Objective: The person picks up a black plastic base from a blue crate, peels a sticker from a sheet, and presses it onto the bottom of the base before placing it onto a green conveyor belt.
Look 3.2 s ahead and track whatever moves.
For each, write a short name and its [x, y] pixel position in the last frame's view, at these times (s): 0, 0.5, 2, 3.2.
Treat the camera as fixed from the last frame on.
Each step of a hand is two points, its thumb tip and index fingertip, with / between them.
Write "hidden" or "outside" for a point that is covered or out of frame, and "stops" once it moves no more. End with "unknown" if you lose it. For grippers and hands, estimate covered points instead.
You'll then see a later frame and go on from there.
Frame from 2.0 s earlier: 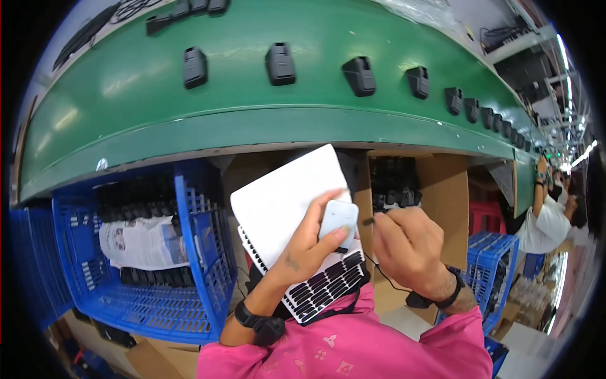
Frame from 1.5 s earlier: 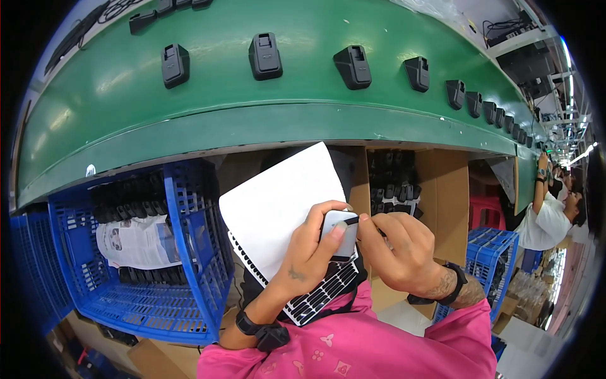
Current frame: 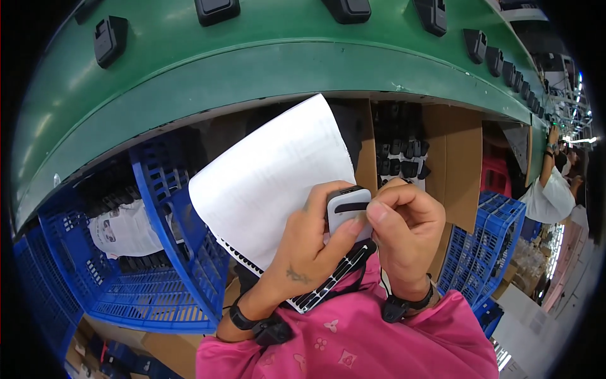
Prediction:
black plastic base with grey underside: [348, 212] [352, 213] [350, 215] [142, 220]
white sheet of black stickers: [279, 199] [279, 199] [279, 199] [302, 207]
left hand: [358, 220]/[350, 188] [362, 222]/[353, 190] [359, 221]/[342, 172] [150, 223]/[134, 216]
right hand: [375, 212]/[376, 207] [377, 204]/[379, 204] [380, 187]/[360, 188] [328, 194]/[322, 185]

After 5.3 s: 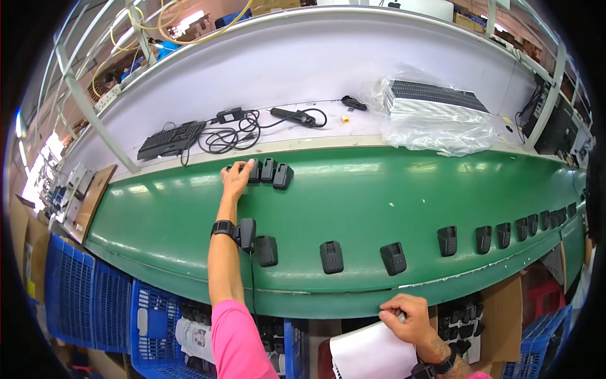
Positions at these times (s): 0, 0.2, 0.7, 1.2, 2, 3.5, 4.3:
black plastic base: [237, 170] [261, 159] [302, 168] [310, 187] [318, 192] stops
black plastic base: [254, 171] [278, 165] [325, 196] [330, 198] [338, 199] stops
black plastic base: [269, 171] [291, 171] [348, 175] [344, 169] [378, 183] [432, 359] hidden
black plastic base: [283, 176] [302, 183] [374, 180] [366, 169] [418, 180] hidden hidden
left hand: [254, 164]/[247, 163] [289, 162]/[276, 154] [321, 174]/[311, 164] [334, 210]/[326, 190] [325, 204]/[314, 176] [353, 340]/[337, 323] [284, 241]/[256, 221]
right hand: [384, 313]/[386, 308] [387, 312]/[389, 307] [376, 248]/[379, 235] [344, 182]/[356, 176] [395, 212]/[400, 197] [437, 364]/[444, 353] [359, 237]/[360, 212]

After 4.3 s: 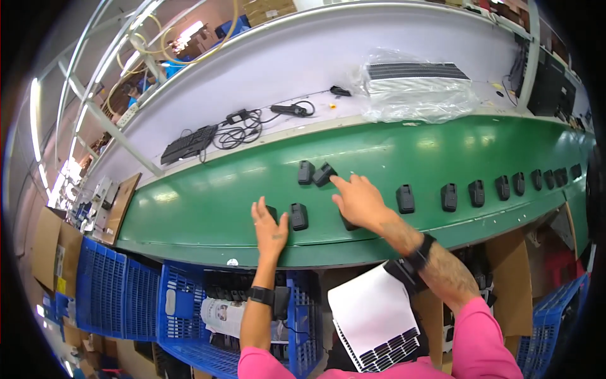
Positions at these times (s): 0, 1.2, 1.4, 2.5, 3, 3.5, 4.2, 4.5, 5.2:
black plastic base: [306, 172] hidden hidden [473, 339] [450, 334] hidden hidden hidden hidden
black plastic base: [324, 175] hidden hidden [480, 339] [459, 335] hidden hidden hidden hidden
black plastic base: [271, 215] hidden hidden [246, 209] [272, 220] [272, 220] [315, 216] [321, 202] [436, 298]
black plastic base: [299, 217] [299, 217] [299, 217] [299, 217] [299, 217] [299, 217] [337, 213] [375, 238] [454, 290]
left hand: [282, 215]/[257, 200] [289, 200]/[265, 196] [296, 199]/[281, 190] [256, 211]/[233, 200] [287, 246]/[272, 231] [309, 244]/[291, 228] [314, 227]/[300, 209] [305, 247]/[297, 236] [304, 251]/[292, 233]

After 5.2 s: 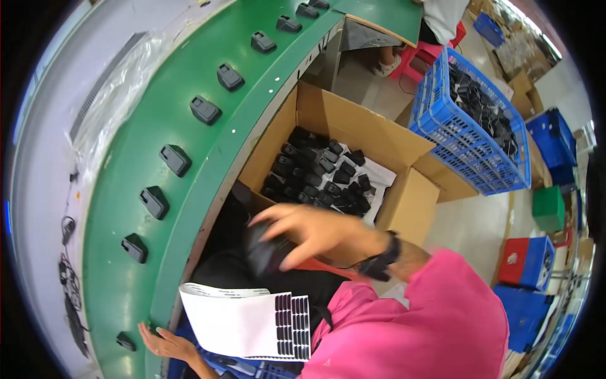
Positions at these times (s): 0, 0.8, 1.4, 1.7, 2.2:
black plastic base: [265, 256] [368, 176] hidden hidden hidden
black plastic base: [268, 237] [375, 166] hidden hidden hidden
black plastic base: [126, 341] [126, 341] [126, 341] [126, 341] [243, 291]
left hand: [158, 328]/[143, 324] [177, 301]/[145, 295] [186, 297]/[154, 293] [124, 322]/[107, 335] [256, 293]/[218, 283]
right hand: [291, 268]/[267, 241] [373, 180]/[373, 167] [375, 191]/[378, 183] [367, 181]/[368, 174] [290, 298]/[268, 265]

